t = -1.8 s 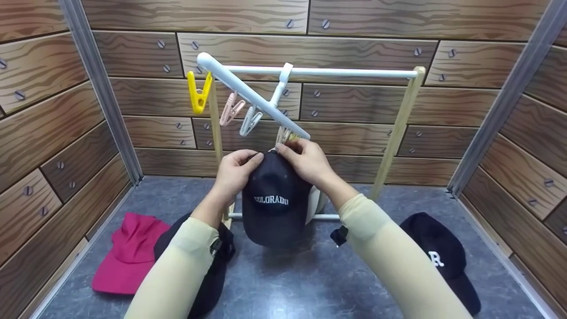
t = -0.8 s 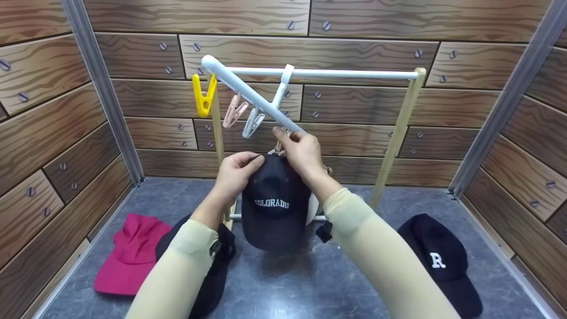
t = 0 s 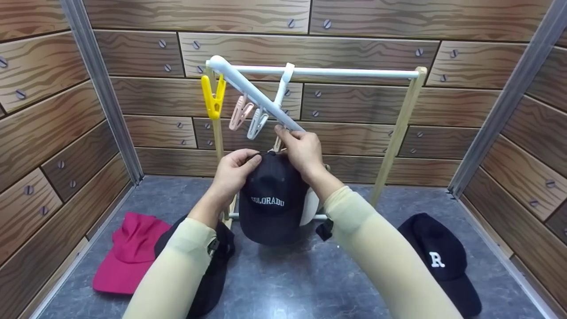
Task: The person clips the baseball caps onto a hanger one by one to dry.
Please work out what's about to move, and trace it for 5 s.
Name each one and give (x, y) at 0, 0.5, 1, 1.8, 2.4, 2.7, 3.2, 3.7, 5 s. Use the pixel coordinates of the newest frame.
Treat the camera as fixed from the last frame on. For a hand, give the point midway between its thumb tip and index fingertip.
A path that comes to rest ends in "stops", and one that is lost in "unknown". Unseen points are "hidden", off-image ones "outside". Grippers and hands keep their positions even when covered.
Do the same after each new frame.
black COLORADO baseball cap: (271, 198) (273, 195) (275, 194) (280, 193) (281, 195) (286, 196) (292, 194) (289, 191) (283, 186)
white hanger with colored clips: (263, 100) (272, 101) (280, 101) (279, 100) (272, 102) (277, 102) (285, 102) stops
left hand: (272, 162) (273, 160) (274, 159) (276, 154) (278, 158) (281, 161) (284, 166) (276, 171) (281, 204)
right hand: (288, 143) (288, 140) (290, 140) (290, 140) (290, 142) (292, 144) (297, 151) (304, 159) (317, 190)

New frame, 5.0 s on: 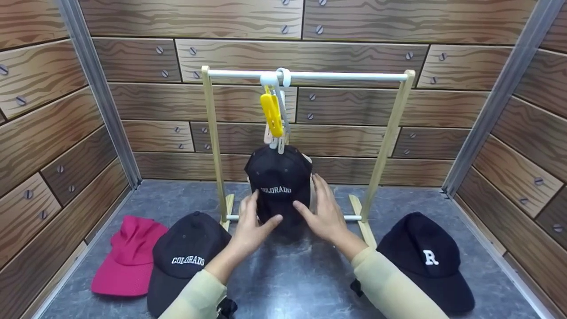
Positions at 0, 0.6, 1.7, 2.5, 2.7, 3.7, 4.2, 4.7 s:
black baseball cap with letter R: (427, 260) (427, 260) (427, 260) (427, 260) (427, 260) (427, 260) (414, 257) (414, 258)
left hand: (277, 206) (293, 217) (318, 223) (338, 230) (341, 232) (367, 238) (375, 238) (379, 240)
right hand: (313, 191) (324, 206) (355, 214) (386, 217) (390, 216) (418, 220) (423, 223) (433, 226)

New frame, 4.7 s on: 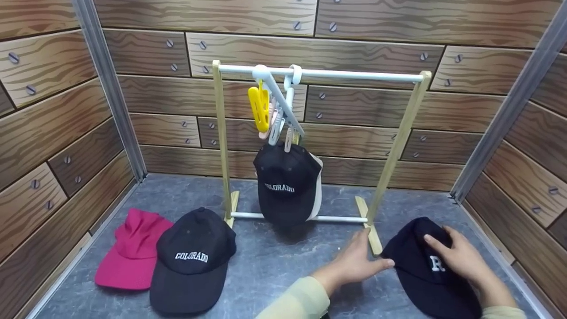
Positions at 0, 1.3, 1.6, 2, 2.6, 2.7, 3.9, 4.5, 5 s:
black baseball cap with letter R: (429, 266) (430, 267) (429, 266) (428, 266) (415, 264) (413, 264) (397, 264) (382, 262) (369, 263)
left hand: (386, 244) (399, 249) (397, 249) (399, 249) (394, 240) (394, 240) (379, 236) (377, 233) (372, 230)
right hand: (440, 232) (444, 236) (443, 237) (441, 238) (432, 235) (429, 234) (413, 231) (398, 227) (388, 229)

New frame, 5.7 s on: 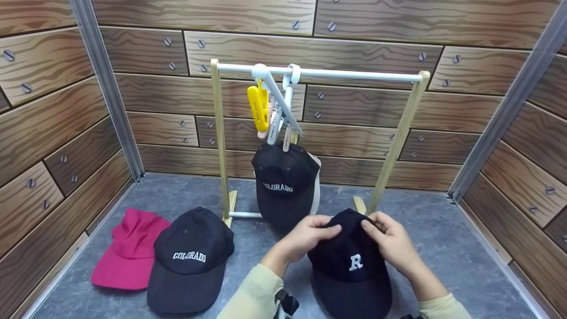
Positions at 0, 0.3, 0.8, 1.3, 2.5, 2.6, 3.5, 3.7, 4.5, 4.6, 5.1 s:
black baseball cap with letter R: (350, 261) (344, 259) (326, 259) (311, 255) (290, 252) (286, 252) (281, 249) (284, 247) (275, 233) (274, 230) (269, 213)
left hand: (349, 234) (340, 228) (322, 226) (309, 223) (291, 218) (289, 218) (295, 211) (292, 209) (285, 192) (283, 189) (274, 173)
right hand: (368, 227) (362, 222) (345, 226) (332, 222) (319, 217) (318, 218) (310, 217) (309, 214) (302, 197) (300, 193) (293, 179)

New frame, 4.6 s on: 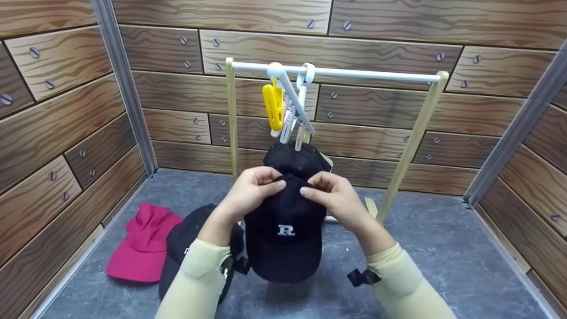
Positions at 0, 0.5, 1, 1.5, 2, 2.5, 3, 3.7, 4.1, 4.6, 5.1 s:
black baseball cap with letter R: (284, 229) (279, 212) (275, 206) (274, 199) (275, 198) (276, 198) (279, 200) (282, 198) (287, 196) (294, 190) (297, 189)
white hanger with colored clips: (296, 102) (296, 102) (296, 102) (296, 102) (295, 101) (293, 101) (296, 100) (300, 100) (303, 100) (307, 100) (313, 102)
left hand: (294, 189) (286, 172) (281, 166) (278, 157) (279, 156) (280, 157) (284, 158) (287, 157) (292, 154) (299, 149) (304, 150)
right hand: (311, 193) (304, 179) (300, 173) (296, 157) (294, 140) (294, 132) (297, 130) (302, 130) (305, 129) (309, 127) (312, 128)

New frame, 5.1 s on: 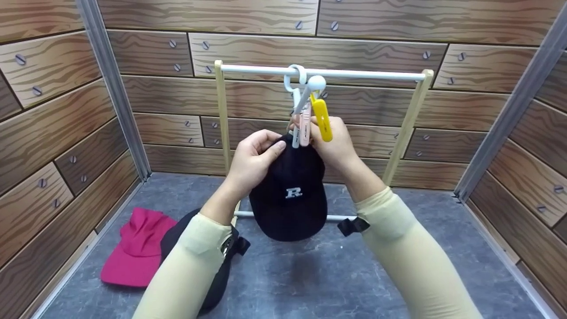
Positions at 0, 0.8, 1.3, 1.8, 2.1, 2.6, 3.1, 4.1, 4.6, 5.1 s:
left hand: (295, 149) (290, 166) (289, 171) (281, 175) (279, 180) (272, 189) (268, 205) (258, 212) (245, 210) (230, 208)
right hand: (301, 127) (316, 139) (318, 151) (325, 159) (327, 167) (329, 184) (334, 199) (320, 219) unknown

